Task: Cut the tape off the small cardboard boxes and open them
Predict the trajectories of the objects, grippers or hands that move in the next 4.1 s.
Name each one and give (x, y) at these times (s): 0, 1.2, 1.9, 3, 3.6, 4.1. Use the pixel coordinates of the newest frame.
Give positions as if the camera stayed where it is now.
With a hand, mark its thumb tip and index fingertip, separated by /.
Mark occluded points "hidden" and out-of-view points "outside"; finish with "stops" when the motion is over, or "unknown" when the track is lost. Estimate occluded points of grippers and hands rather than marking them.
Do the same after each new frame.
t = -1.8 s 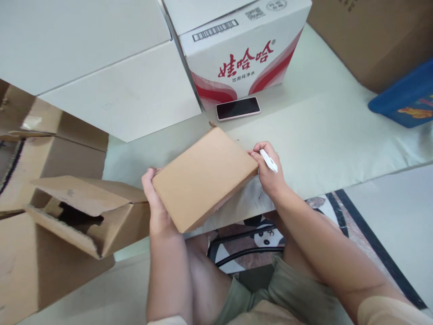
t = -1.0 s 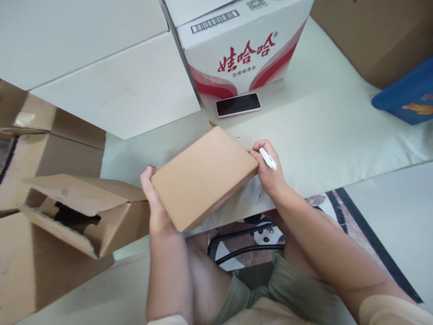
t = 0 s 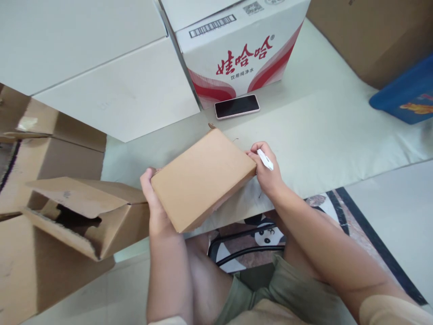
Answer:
small taped cardboard box: (202, 180) (202, 180) (206, 178) (199, 173) (196, 163) (198, 156)
white utility knife: (265, 159) (265, 159) (268, 157) (271, 164) (251, 172) (249, 171)
left hand: (151, 168)/(165, 181) (150, 167)/(164, 181) (154, 168)/(166, 181) (139, 172)/(155, 187) (139, 172)/(155, 184) unknown
right hand: (247, 154)/(253, 153) (246, 154)/(253, 152) (249, 153)/(255, 151) (255, 153)/(253, 155) (229, 175)/(248, 163) (223, 180)/(246, 164)

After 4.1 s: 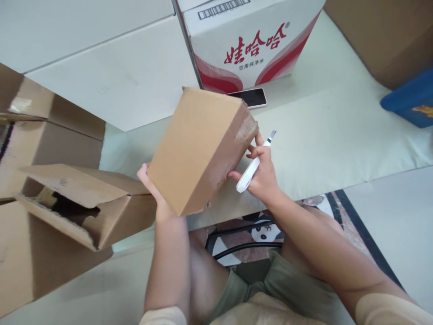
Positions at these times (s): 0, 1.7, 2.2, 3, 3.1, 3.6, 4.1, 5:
small taped cardboard box: (201, 149) (215, 151) (219, 154) (223, 154) (225, 154) (235, 150) (233, 130) (212, 120)
white utility knife: (253, 167) (326, 170) (349, 169) (304, 178) (304, 177) (311, 176) (293, 190) (285, 188)
right hand: (226, 175)/(250, 159) (293, 141)/(299, 139) (320, 132)/(310, 134) (286, 140)/(294, 144) (285, 139)/(294, 143) (297, 141)/(302, 141) (266, 158)/(269, 159) (250, 174)/(246, 164)

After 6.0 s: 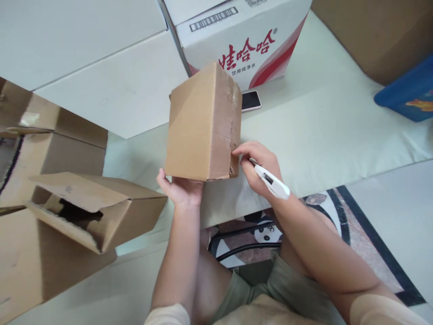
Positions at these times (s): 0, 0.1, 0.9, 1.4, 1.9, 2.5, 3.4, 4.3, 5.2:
white utility knife: (269, 179) (267, 181) (260, 184) stops
left hand: (160, 166)/(176, 154) (161, 166)/(178, 154) (167, 166)/(185, 156) stops
right hand: (244, 162)/(233, 159) (242, 162)/(227, 159) (238, 163)/(222, 155) (237, 165)/(222, 156) stops

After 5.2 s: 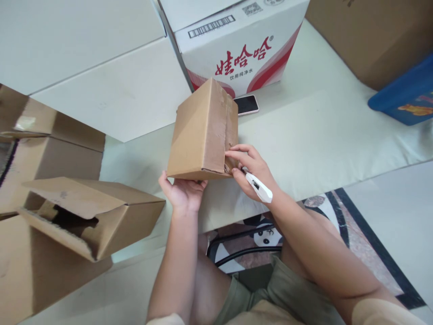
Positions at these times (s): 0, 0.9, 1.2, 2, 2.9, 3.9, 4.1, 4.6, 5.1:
small taped cardboard box: (204, 132) (204, 132) (203, 131) (201, 131) (218, 144) (219, 149) (219, 150) (218, 147) (216, 147)
white utility knife: (257, 185) (257, 185) (257, 184) (294, 176) (294, 180) (291, 182) (292, 181) (293, 180) (288, 180)
left hand: (164, 168)/(183, 161) (163, 168)/(183, 160) (162, 169)/(182, 161) (159, 169)/(177, 161) (166, 169)/(176, 171) (163, 169)/(175, 174) (164, 170)/(174, 177) (162, 170)/(175, 173) (163, 168)/(176, 172)
right hand: (235, 170)/(222, 157) (234, 170)/(222, 157) (235, 169)/(222, 157) (280, 152)/(264, 154) (269, 153)/(262, 152) (254, 160)/(260, 160) (254, 162)/(259, 163) (254, 163)/(255, 168) (249, 162)/(251, 166)

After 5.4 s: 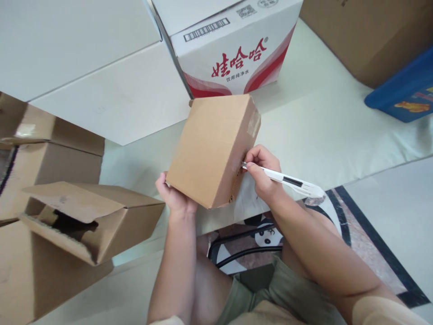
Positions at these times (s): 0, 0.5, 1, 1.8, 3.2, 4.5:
white utility knife: (283, 180) (282, 180) (279, 180) (280, 180) (278, 181) (275, 182)

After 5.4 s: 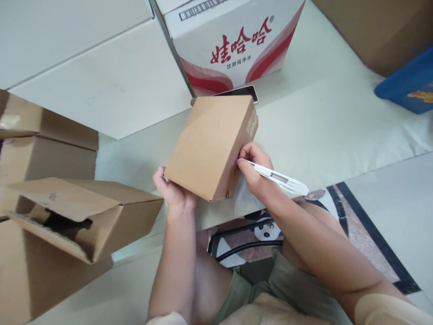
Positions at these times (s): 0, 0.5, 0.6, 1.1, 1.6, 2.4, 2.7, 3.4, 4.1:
small taped cardboard box: (212, 146) (212, 146) (212, 145) (212, 144) (210, 140) (196, 119) (197, 114) (215, 115) (214, 114)
white utility knife: (274, 177) (273, 177) (274, 177) (274, 173) (298, 163) (262, 164) (257, 165) (255, 164) (245, 169)
left hand: (161, 164)/(176, 163) (160, 165)/(178, 162) (161, 165)/(178, 162) (162, 164)/(179, 160) (158, 165)/(175, 158) (157, 164)/(177, 154) (165, 167)/(187, 160) (184, 167)/(204, 168) (184, 163)/(206, 164)
right hand: (237, 161)/(243, 163) (237, 160)/(244, 161) (238, 160)/(244, 161) (238, 157)/(244, 159) (269, 139)/(276, 146) (233, 157)/(244, 152) (229, 173)/(242, 150) (227, 168)/(248, 150) (222, 167)/(235, 153)

